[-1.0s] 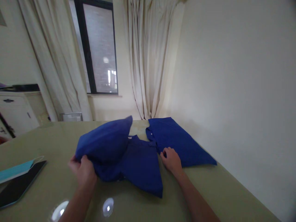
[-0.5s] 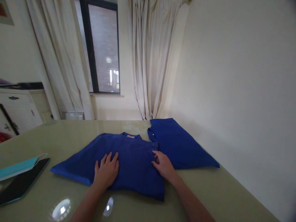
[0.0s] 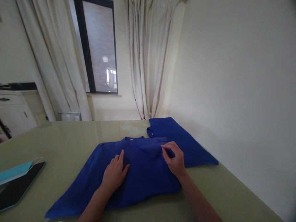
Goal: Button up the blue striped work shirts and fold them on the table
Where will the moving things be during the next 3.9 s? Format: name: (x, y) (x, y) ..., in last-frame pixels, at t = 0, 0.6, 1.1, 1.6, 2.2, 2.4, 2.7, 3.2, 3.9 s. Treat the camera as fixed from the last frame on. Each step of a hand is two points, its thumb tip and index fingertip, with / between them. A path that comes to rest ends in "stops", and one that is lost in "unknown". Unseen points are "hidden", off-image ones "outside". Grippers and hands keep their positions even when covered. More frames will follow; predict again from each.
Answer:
blue work shirt with neon stripes: (129, 173) (130, 174) (131, 181) (129, 177) (131, 156) (129, 162) (128, 169) (127, 175) (124, 159)
left hand: (127, 163)/(123, 151) (119, 160)/(123, 147) (120, 171)/(126, 168) unknown
right hand: (163, 150)/(162, 149) (159, 193)/(148, 181) (149, 166)/(152, 151) (145, 158)/(145, 155) (136, 184)/(138, 157) (140, 179)/(138, 162) (144, 182)/(142, 180) (145, 182)/(140, 180) (135, 151)/(136, 143)

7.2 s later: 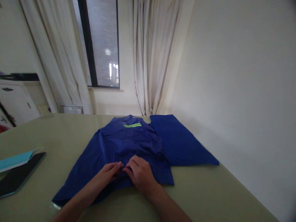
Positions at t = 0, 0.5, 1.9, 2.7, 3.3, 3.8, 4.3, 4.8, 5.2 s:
blue work shirt with neon stripes: (125, 153) (124, 153) (124, 153) (124, 153) (123, 152) (124, 153) (125, 154) (124, 159) (123, 160)
left hand: (124, 164)/(125, 169) (126, 165)/(124, 164) (126, 165)/(127, 166) (126, 167)/(129, 167) (125, 168)/(126, 171) (125, 168)/(127, 169) (126, 168)/(127, 171) (127, 170)/(127, 173) (123, 164)/(119, 174)
right hand: (123, 169)/(126, 170) (126, 173)/(125, 173) (126, 168)/(126, 171) (125, 169)/(125, 171) (126, 170)/(124, 171) (125, 170)/(126, 172) (125, 171)/(127, 172) (127, 171)/(129, 162) (125, 166)/(125, 175)

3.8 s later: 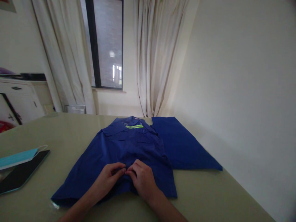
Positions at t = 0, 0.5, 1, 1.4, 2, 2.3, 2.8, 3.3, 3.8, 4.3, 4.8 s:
blue work shirt with neon stripes: (126, 154) (126, 155) (125, 160) (124, 161) (126, 160) (125, 161) (125, 162) (123, 163) (125, 163) (124, 167) (124, 167)
left hand: (126, 169)/(128, 171) (127, 169)/(128, 172) (128, 171)/(128, 174) (124, 165)/(120, 175) (124, 170)/(124, 160) (126, 161)/(123, 165) (127, 165)/(127, 168) (123, 161)/(123, 168) (127, 156)/(128, 157) (127, 155)/(128, 153) (125, 154)/(127, 153)
right hand: (127, 171)/(127, 173) (126, 172)/(128, 173) (128, 172)/(130, 164) (126, 167)/(126, 176) (128, 171)/(126, 170) (128, 167)/(126, 168) (128, 168)/(127, 172) (130, 164)/(128, 160) (129, 161)/(129, 160) (128, 157)/(127, 159) (129, 156)/(127, 158)

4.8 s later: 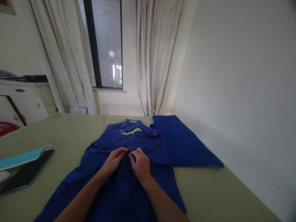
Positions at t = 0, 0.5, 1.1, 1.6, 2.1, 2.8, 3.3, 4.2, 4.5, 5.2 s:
blue work shirt with neon stripes: (126, 165) (126, 166) (123, 171) (123, 172) (124, 171) (125, 171) (126, 170) (124, 165) stops
left hand: (127, 153)/(129, 151) (127, 157)/(132, 151) (121, 157)/(122, 163) (124, 155)/(125, 156) (124, 151)/(127, 152) (127, 154)/(133, 150) (124, 160)/(128, 152) (122, 155)/(127, 148) (123, 159)/(129, 150) (126, 150)/(127, 150)
right hand: (131, 155)/(129, 157) (133, 154)/(133, 151) (129, 160)/(129, 155) (127, 156)/(127, 158) (130, 154)/(129, 154) (134, 151)/(133, 154) (141, 144)/(141, 138) (143, 216)/(134, 199) outside/(144, 219) (132, 143)/(130, 144)

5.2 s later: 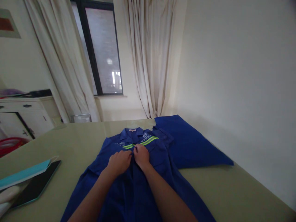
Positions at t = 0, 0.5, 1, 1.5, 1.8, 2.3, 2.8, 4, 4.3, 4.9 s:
blue work shirt with neon stripes: (132, 173) (133, 172) (133, 173) (132, 174) (133, 173) (132, 173) (133, 174) (133, 169) (131, 169) (125, 169)
left hand: (131, 155)/(131, 156) (131, 146)/(132, 146) (133, 144)/(134, 145) (132, 144)/(134, 144) (133, 144)/(135, 144) (132, 143)/(135, 144) (133, 149)/(137, 144) (133, 152)/(138, 144) (130, 146)/(133, 143) (87, 138)/(80, 134)
right hand: (135, 148)/(134, 149) (134, 151)/(132, 148) (134, 147)/(134, 146) (133, 147)/(132, 148) (135, 146)/(133, 146) (134, 147)/(132, 146) (138, 145)/(134, 142) (160, 168)/(161, 162) (163, 188)/(161, 173) (162, 182)/(160, 169)

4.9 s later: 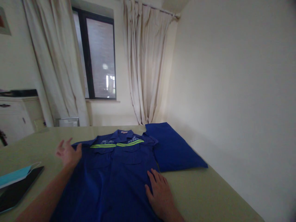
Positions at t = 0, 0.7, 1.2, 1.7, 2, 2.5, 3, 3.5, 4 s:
blue work shirt with neon stripes: (113, 173) (117, 175) (114, 169) (113, 166) (114, 166) (113, 168) (113, 167) (112, 168) (110, 172)
left hand: (77, 142)/(70, 138) (112, 180)/(117, 167) (113, 161)/(114, 156) (116, 197)/(115, 190) (113, 185)/(117, 175) (121, 191)/(123, 189) (121, 196)/(123, 194) (115, 197)/(118, 194) (109, 184)/(109, 185)
right hand: (148, 185)/(147, 172) (151, 181)/(150, 174) (105, 213)/(107, 185) (116, 198)/(118, 183) (121, 189)/(118, 177) (129, 170)/(128, 161) (124, 171)/(126, 174) (132, 162)/(133, 170) (134, 160)/(130, 169)

